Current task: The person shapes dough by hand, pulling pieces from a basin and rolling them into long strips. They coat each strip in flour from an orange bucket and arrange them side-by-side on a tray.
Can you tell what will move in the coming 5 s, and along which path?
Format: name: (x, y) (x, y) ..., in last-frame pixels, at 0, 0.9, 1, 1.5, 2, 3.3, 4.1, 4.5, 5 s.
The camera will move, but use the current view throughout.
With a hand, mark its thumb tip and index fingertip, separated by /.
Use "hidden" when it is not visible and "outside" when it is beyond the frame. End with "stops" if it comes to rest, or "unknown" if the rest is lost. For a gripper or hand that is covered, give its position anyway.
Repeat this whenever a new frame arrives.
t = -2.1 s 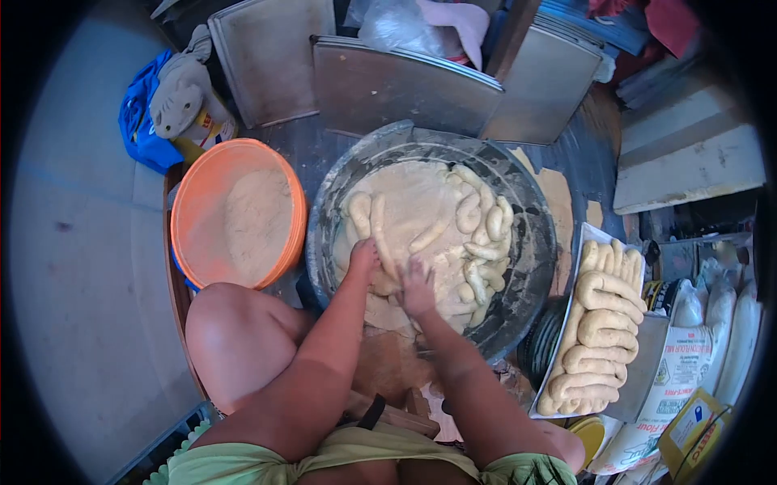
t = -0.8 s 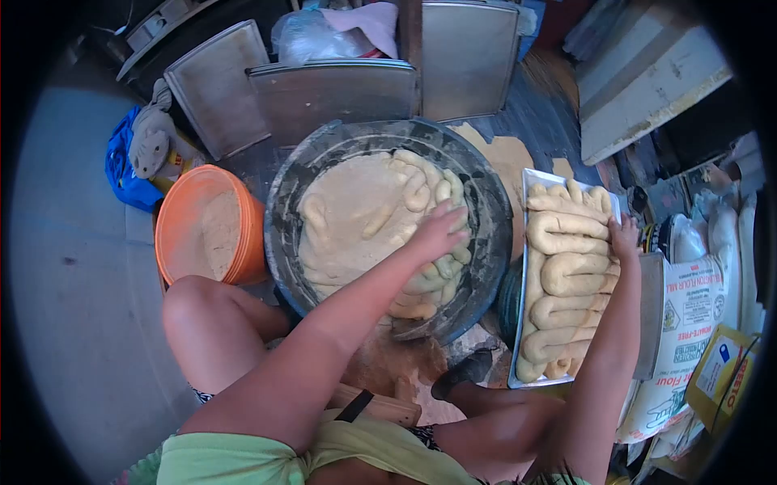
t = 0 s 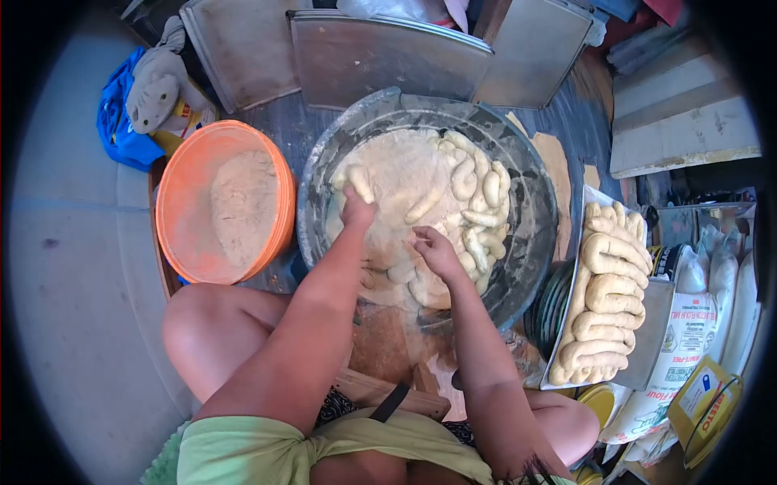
long dough strip: (361, 186) (440, 187) (424, 220) (410, 251) (524, 246) (624, 310) (602, 308) (612, 284) (612, 284)
left hand: (375, 202)/(352, 186) (380, 186)/(392, 157) (379, 229)/(386, 199) (389, 254)/(397, 234) (474, 290)/(465, 281) (681, 234)/(685, 218) (640, 255)/(641, 243) (557, 228)/(551, 200) (436, 212)/(419, 194)
right hand: (411, 238)/(414, 227) (494, 208)/(499, 199) (467, 251)/(475, 235) (420, 271)/(431, 236) (574, 236)/(584, 211) (600, 359)/(610, 325) (619, 296)/(629, 282) (607, 300)/(630, 277) (523, 297)/(530, 269)

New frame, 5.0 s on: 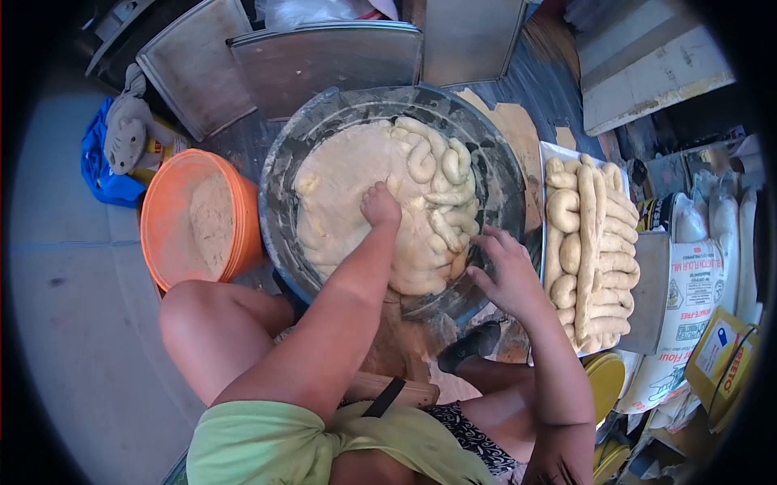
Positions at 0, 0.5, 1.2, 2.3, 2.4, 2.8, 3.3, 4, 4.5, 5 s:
long dough strip: hidden hidden hidden (451, 168) (410, 153) (400, 197) (359, 222) (380, 228) (367, 255) (271, 236)
long dough strip: (391, 186) (380, 182) (380, 185) hidden hidden hidden (376, 192) stops
left hand: (396, 199)/(377, 184) (367, 189)/(367, 188) (356, 190)/(353, 172) (400, 156)/(402, 138) (361, 126)/(350, 106) (368, 202)/(375, 180) (347, 206)/(339, 190) (353, 247)/(345, 224) (368, 263)/(370, 253) (149, 166)/(155, 135)
right hand: (475, 268)/(479, 237) (404, 182)/(412, 160) (405, 165)/(427, 157) (516, 196)/(502, 193) (492, 199)/(495, 173) (439, 207)/(444, 189) (372, 266)/(370, 233) (424, 231)/(421, 214) (362, 262)/(354, 233) (382, 255)/(388, 242)

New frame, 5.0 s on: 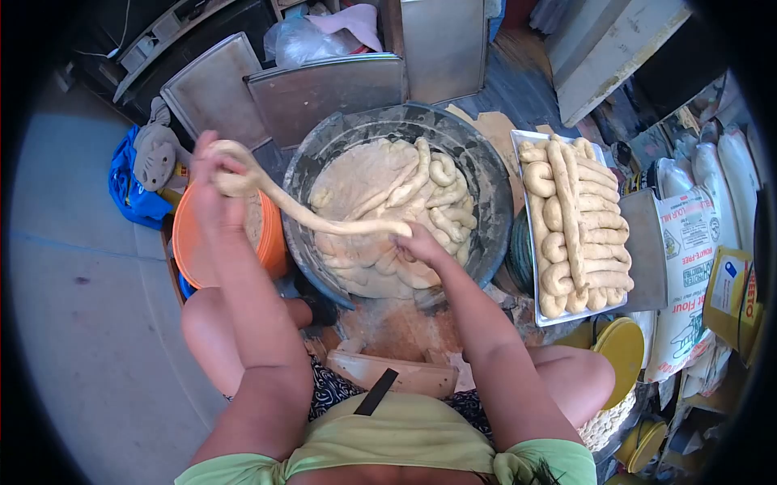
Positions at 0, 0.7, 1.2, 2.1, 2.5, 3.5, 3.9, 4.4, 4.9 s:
long dough strip: (297, 215) (501, 235) (583, 264) (588, 210) (585, 226) (590, 218) stops
long dough strip: (415, 182) (415, 182) (415, 182) (415, 182) (415, 182) (415, 182) (415, 182) (373, 170) (375, 168)
left hand: (211, 146)/(213, 129) (479, 94)/(489, 86) (626, 339)/(621, 319) (568, 123)/(559, 115) (592, 168)/(588, 164) (532, 193)/(534, 175) (373, 220)/(358, 203) (333, 158)/(316, 141) (356, 192)/(349, 182)
right hand: (390, 240)/(394, 231) (519, 334)/(511, 318) (589, 266)/(589, 253) (598, 258)/(598, 247) (601, 251)/(598, 244) (590, 231)/(602, 222) (443, 213)/(442, 193) (395, 176)/(398, 169) (384, 220)/(391, 203)

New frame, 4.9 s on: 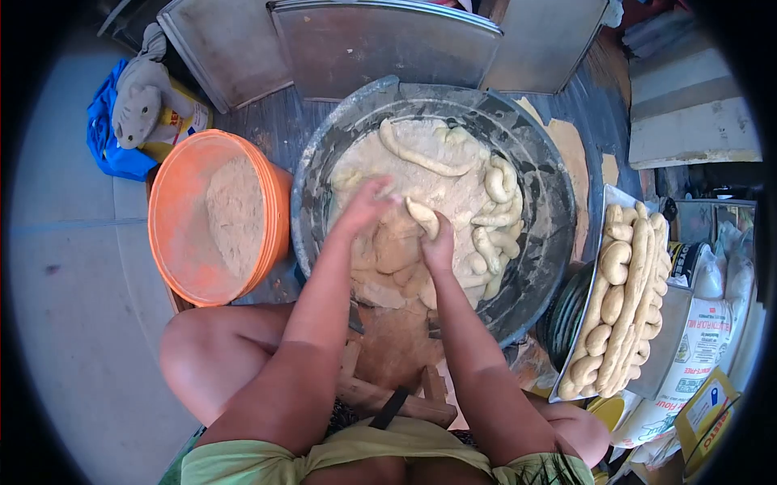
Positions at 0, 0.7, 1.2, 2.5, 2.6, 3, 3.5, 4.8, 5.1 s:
long dough strip: (421, 216) (386, 237) (365, 251) (651, 340) (643, 334) (640, 317) (639, 330) (653, 302) (653, 302)
long dough strip: (419, 159) (419, 159) (419, 159) (419, 159) (419, 159) (419, 159) (419, 159) (441, 139) (453, 166)
left hand: (397, 195)/(389, 176) (381, 205)/(365, 183) (368, 233)/(340, 217) (675, 282)/(681, 266) (661, 274)/(669, 264) (668, 245)/(654, 232) (661, 287)/(657, 277) (450, 147)/(448, 140) (458, 167)/(452, 159)
right hand: (419, 230)/(433, 210) (397, 253)/(393, 225) (386, 289)/(382, 266) (641, 375)/(648, 356) (635, 368)/(644, 351) (648, 340)/(656, 325) (655, 314)/(658, 300) (541, 282)/(541, 260) (455, 171)/(463, 149)

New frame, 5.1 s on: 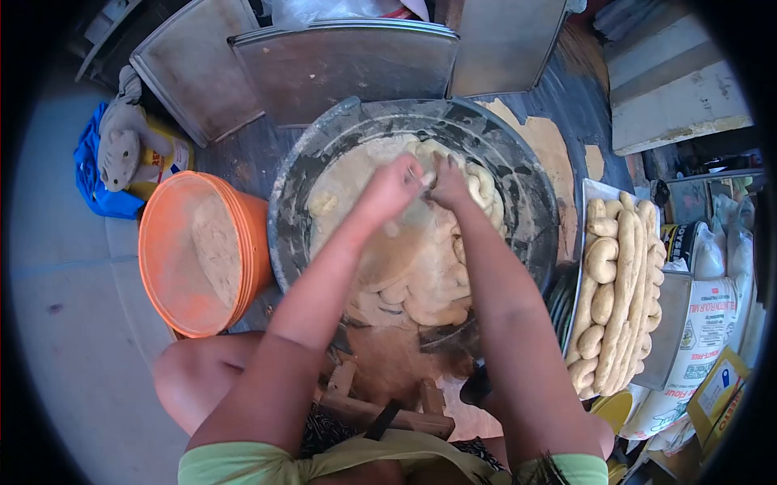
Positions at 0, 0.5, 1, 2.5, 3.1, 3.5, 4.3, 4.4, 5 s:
long dough strip: (425, 179) (472, 175) (431, 247) (374, 246) (386, 269) (397, 251) (392, 262) (398, 264) (630, 307)
left hand: (422, 183)/(417, 175) (403, 182)/(392, 155) (409, 250)/(418, 234) (371, 261)/(348, 232) (369, 283)/(347, 252) (392, 267)/(385, 234) (359, 285)/(361, 257) (384, 282)/(382, 256) (428, 282)/(423, 275)
right hand: (428, 184)/(434, 161) (471, 147)/(452, 141) (443, 263)/(439, 238) (384, 278)/(392, 245) (412, 289)/(407, 258) (392, 258)/(395, 239) (425, 286)/(437, 264) (415, 277)/(422, 264) unknown

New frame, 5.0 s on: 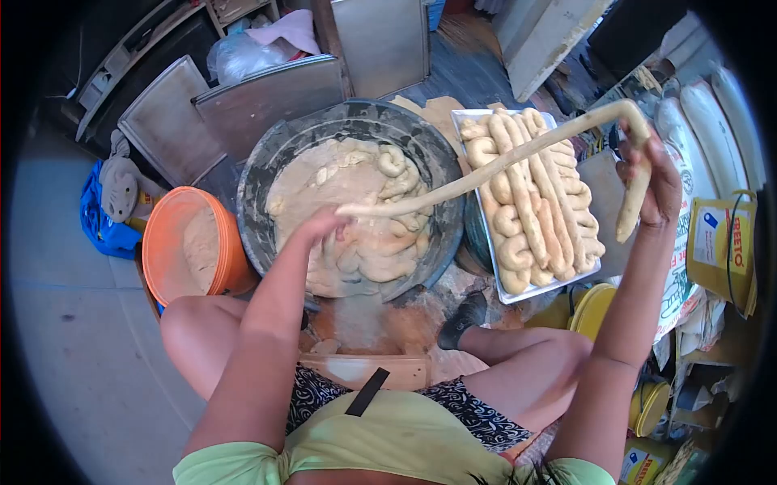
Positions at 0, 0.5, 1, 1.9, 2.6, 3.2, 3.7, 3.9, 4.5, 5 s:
long dough strip: (504, 161) (530, 151) (574, 157) (572, 197) (567, 164) stops
long dough strip: hidden hidden hidden hidden (359, 149) (359, 149) (359, 155) (364, 150) (378, 119) (344, 196)
left hand: (351, 219)/(349, 218) (528, 22)/(523, 21) (608, 116)/(585, 116) (558, 165)/(559, 144) (339, 252)/(315, 247) (309, 218)/(301, 215) (334, 210)/(311, 201) (333, 211)/(311, 200) (351, 179)/(333, 164) (305, 182)/(323, 174)
right hand: (653, 139)/(628, 111) (574, 219)/(572, 206) (578, 192)/(581, 179) (590, 221)/(596, 204) (389, 165)/(394, 149) (308, 206)/(308, 184) (349, 151)/(338, 141) (360, 150)/(355, 143) (380, 104)/(383, 101) (376, 145)/(382, 126)

